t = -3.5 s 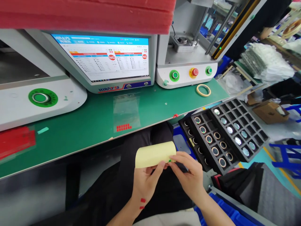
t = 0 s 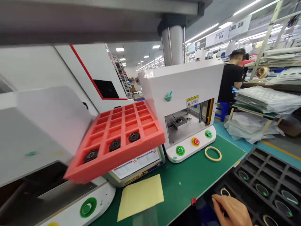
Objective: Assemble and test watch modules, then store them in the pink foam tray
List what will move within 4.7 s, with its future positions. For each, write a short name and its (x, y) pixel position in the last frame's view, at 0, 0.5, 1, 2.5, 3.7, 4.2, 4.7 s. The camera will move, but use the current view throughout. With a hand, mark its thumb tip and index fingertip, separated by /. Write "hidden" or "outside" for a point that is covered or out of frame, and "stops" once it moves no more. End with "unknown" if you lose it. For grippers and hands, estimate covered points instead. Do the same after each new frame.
sheet of green dot stickers: hidden outside outside outside (69, 5) (72, 10) (69, 8)

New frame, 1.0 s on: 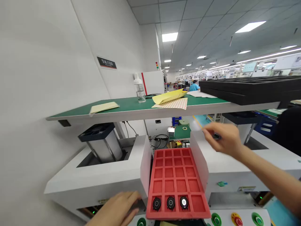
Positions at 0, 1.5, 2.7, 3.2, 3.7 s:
left hand: (140, 209)/(143, 205) (168, 101)/(165, 103) (165, 102)/(165, 104) stops
right hand: (207, 130)/(206, 134) (168, 103)/(170, 104) (167, 104)/(168, 102) (167, 101)/(168, 99) (169, 100)/(169, 100)

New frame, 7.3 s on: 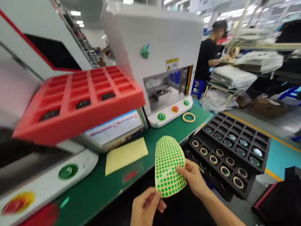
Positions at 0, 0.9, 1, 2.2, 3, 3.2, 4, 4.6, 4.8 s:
sheet of green dot stickers: (169, 166) outside outside (178, 170) (180, 168) (179, 169) (174, 183) (180, 179) (180, 175)
left hand: (164, 197)/(167, 206) outside outside (182, 179)/(182, 181) (184, 176)/(184, 180) (183, 178)/(185, 181) (183, 198)/(188, 197) (183, 190)/(184, 193) (182, 186)/(183, 189)
right hand: (176, 169)/(172, 165) outside outside (217, 157)/(216, 160) (223, 153)/(224, 155) (220, 150)/(221, 152) (188, 194)/(186, 196) (223, 157)/(223, 159) (233, 158)/(234, 159)

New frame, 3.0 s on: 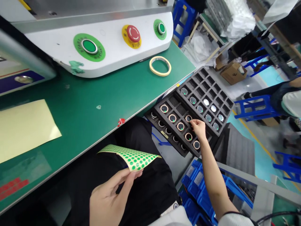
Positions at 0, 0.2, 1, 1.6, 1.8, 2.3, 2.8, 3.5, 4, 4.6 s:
sheet of green dot stickers: (130, 157) (128, 160) (104, 205) (124, 181) (127, 171) (127, 174) (91, 191) (85, 197) (112, 178) (124, 173)
left hand: (134, 172)/(135, 174) (132, 176)/(135, 178) (122, 225)/(131, 218) (124, 207)/(129, 203) (125, 196)/(129, 193) (124, 191)/(125, 195) (100, 221)/outside (102, 224)/outside (117, 207)/(117, 212) (130, 196)/(130, 200)
right hand: (190, 119)/(190, 120) (189, 117)/(190, 119) (131, 223)/outside (192, 128)/(190, 129) (198, 125)/(198, 125) (197, 126)/(197, 126) (112, 217)/outside (116, 214)/outside (194, 141)/(191, 141) (205, 134)/(206, 133)

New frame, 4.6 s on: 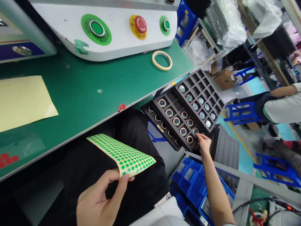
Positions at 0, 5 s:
sheet of green dot stickers: (123, 154) outside
black foam tray with glossy watch faces: (199, 100) (187, 107)
left hand: (128, 175)/(127, 180) (175, 114)/(169, 109)

